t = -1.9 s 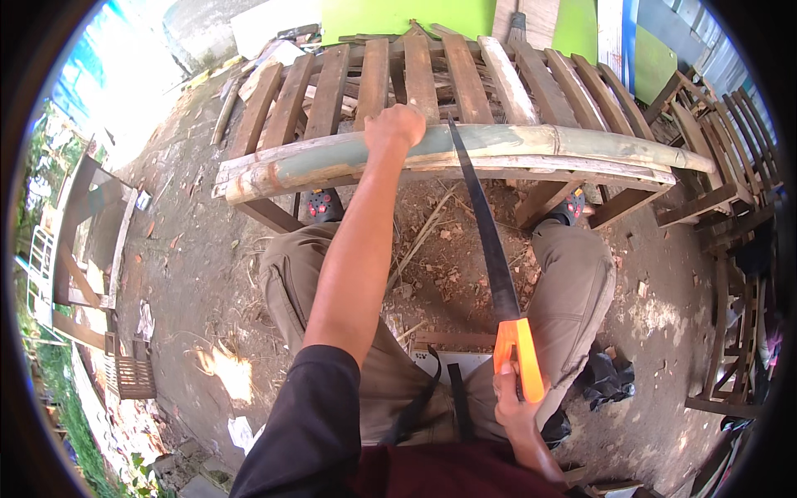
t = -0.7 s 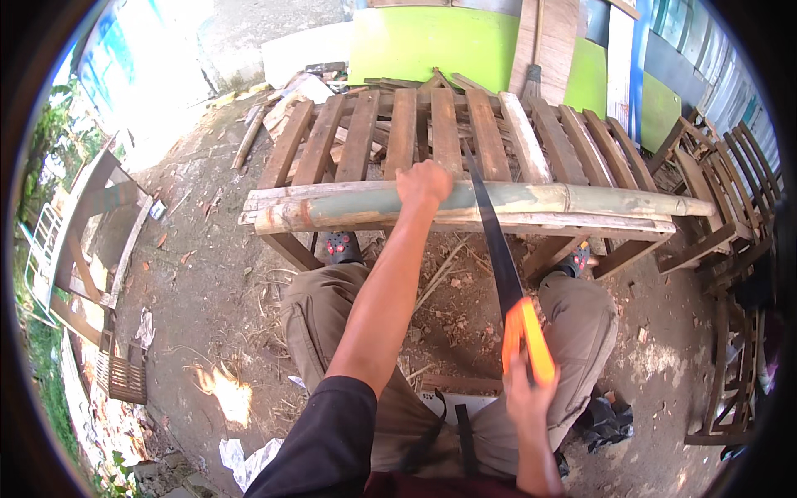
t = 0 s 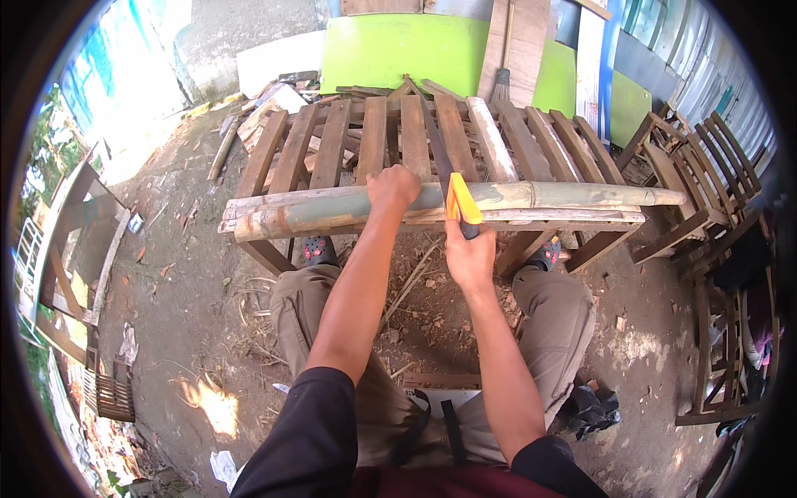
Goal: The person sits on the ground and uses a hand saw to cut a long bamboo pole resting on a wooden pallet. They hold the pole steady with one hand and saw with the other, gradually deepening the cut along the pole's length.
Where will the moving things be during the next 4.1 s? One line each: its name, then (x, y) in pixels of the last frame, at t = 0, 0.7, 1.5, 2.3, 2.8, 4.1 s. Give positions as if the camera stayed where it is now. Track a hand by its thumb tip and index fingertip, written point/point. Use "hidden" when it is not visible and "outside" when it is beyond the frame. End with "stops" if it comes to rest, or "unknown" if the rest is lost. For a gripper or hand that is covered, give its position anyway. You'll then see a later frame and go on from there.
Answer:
hand saw with orange handle: (446, 172) (455, 260) (464, 268) (449, 217) (446, 189) (463, 304)
right hand: (454, 229)/(455, 250) (458, 333)/(459, 344) (468, 334)/(467, 345) (451, 280)/(452, 293) (449, 249)/(451, 266) (461, 393)/(463, 394)

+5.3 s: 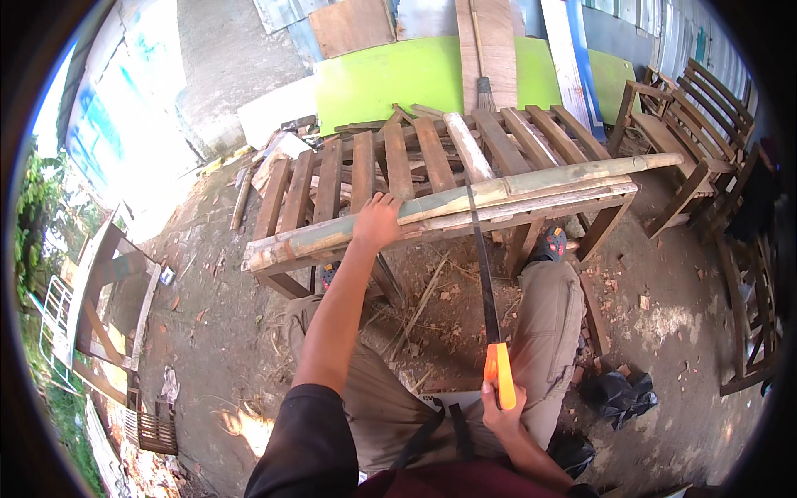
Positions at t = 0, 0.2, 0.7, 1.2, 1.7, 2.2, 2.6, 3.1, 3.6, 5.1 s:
hand saw with orange handle: (487, 294) (466, 295) (473, 274) (474, 280) (474, 282) (461, 278) (475, 281) (441, 267) (437, 245) (430, 248)
long green split bamboo pole: (458, 198) (457, 191) (452, 183) (439, 184) (442, 185) (441, 196) (451, 192) (438, 181) (436, 179) (443, 199)
left hand: (421, 231)/(398, 200) (421, 224)/(395, 199) (416, 197)/(385, 204) (406, 186)/(391, 195) (420, 215)/(394, 189) (411, 224)/(387, 196) (407, 211)/(383, 206) (394, 174)/(380, 191) (403, 195)/(382, 187) (389, 200)/(385, 206)
right hand: (482, 383)/(487, 388) (481, 392)/(485, 388) (491, 378)/(488, 359) (502, 364)/(494, 342) (509, 374)/(500, 349) (497, 393)/(492, 359) (493, 390)/(493, 360) (456, 352)/(464, 330) (462, 314)/(462, 304) (445, 313)/(453, 319)

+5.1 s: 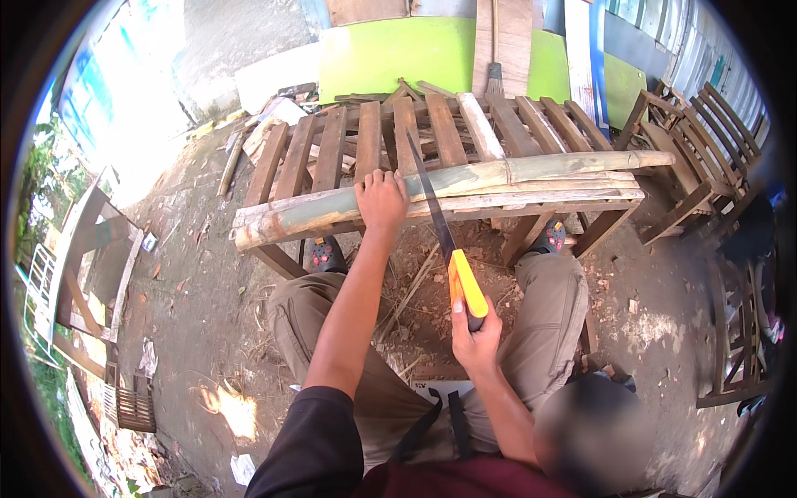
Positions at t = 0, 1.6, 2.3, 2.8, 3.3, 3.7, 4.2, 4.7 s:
hand saw with orange handle: (442, 230) (454, 247) (430, 167) (427, 158) (432, 191) (465, 224) (475, 214) (473, 217)
left hand: (397, 175)/(390, 181) (397, 180)/(389, 182) (400, 176)/(391, 178) (400, 176)/(389, 177) (391, 179)/(383, 181) (392, 184)/(384, 181) (392, 186)/(393, 178) (357, 189)/(351, 185)
right hand: (454, 301)/(460, 308) (471, 295)/(472, 295) (443, 213)/(451, 233) (440, 211)/(445, 229) (448, 248)/(451, 260) (463, 280)/(464, 278) (473, 287)/(473, 294) (472, 289)/(469, 292)

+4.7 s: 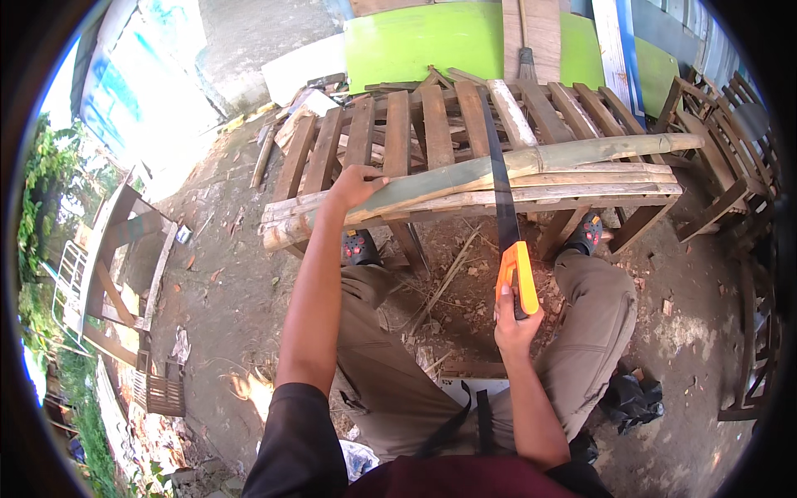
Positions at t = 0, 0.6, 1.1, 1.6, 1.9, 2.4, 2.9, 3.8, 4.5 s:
hand saw with orange handle: (506, 212) (496, 209) (493, 212) (489, 210) (485, 212) (492, 212) (500, 214) (469, 229) (464, 213)
long green split bamboo pole: (476, 173) (474, 173) (474, 173) (474, 173) (477, 173) (481, 173) (505, 173) (487, 175) (482, 171)
left hand: (387, 181)/(381, 178) (381, 167)/(374, 168) (397, 172)/(390, 171) (381, 153)/(377, 165) (425, 160)/(406, 162) (455, 211)/(422, 170) (453, 207)/(423, 177) (440, 217)/(421, 175) (450, 214)/(421, 180)
right hand: (503, 288)/(500, 290) (498, 289)/(496, 293) (495, 291)/(494, 297) (494, 289)/(494, 298) (489, 291)/(489, 300) (497, 296)/(495, 298) (494, 302)/(499, 307) (478, 311)/(487, 309) (480, 287)/(484, 286)

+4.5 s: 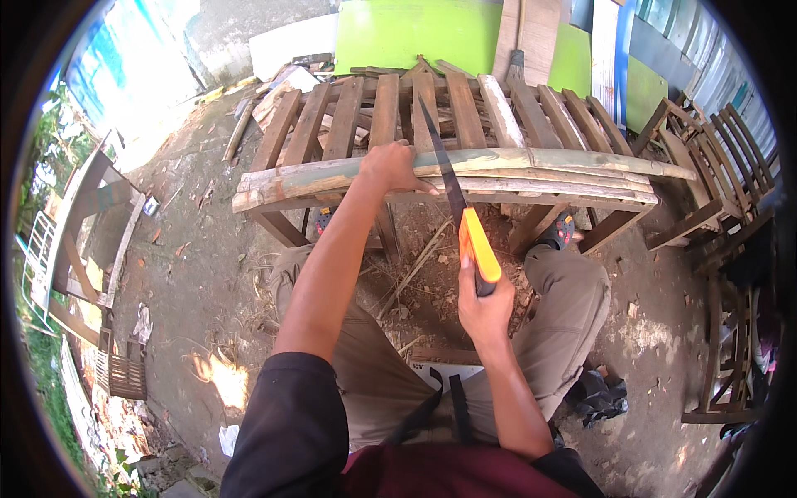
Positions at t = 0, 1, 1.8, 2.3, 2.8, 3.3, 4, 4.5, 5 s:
hand saw with orange handle: (455, 195) (470, 223) (460, 254) (457, 226) (456, 225) (459, 228) (458, 209) (470, 256) (465, 255)
left hand: (434, 197)/(407, 162) (432, 178)/(406, 163) (418, 149)/(404, 160) (419, 148)/(403, 160) (417, 147)/(400, 159) (416, 145)/(399, 157) (423, 152)/(405, 163) (418, 148)/(401, 159) (417, 156)/(403, 163)
right hand: (465, 269)/(468, 269) (474, 297)/(474, 302) (465, 339)/(466, 349) (468, 310)/(467, 316) (467, 312)/(468, 321) (465, 309)/(466, 315) (463, 276)/(463, 291) (479, 334)/(479, 341) (469, 334)/(470, 337)

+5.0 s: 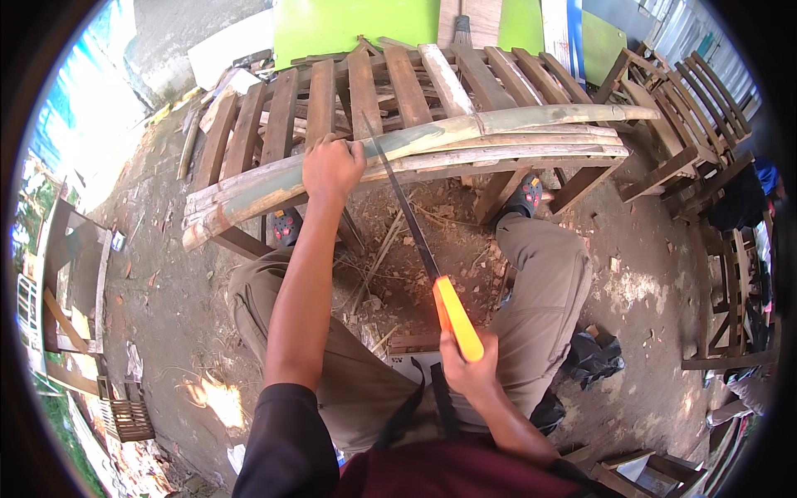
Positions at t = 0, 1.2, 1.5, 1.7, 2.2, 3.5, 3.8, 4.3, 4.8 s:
hand saw with orange handle: (420, 242) (397, 132) (410, 121) (416, 134) (414, 145) (411, 122) (420, 125) (409, 116) (411, 127)
long green split bamboo pole: (413, 139) (424, 121) (422, 116) (405, 120) (415, 121) (426, 135) stops
left hand: (357, 142)/(344, 151) (370, 116)/(362, 118) (382, 107)/(374, 106) (382, 109)/(373, 108) (378, 114)/(370, 120) (383, 142)/(374, 139) (379, 143)/(373, 139) (381, 143)/(375, 139) (386, 145)/(377, 141)
right hand: (436, 326)/(439, 328) (402, 181)/(406, 193) (417, 183)/(420, 197) (414, 196)/(424, 211) (410, 193)/(418, 199) (416, 125)/(428, 126) (438, 119)/(446, 119) (416, 118)/(423, 119) (412, 139)/(413, 144)

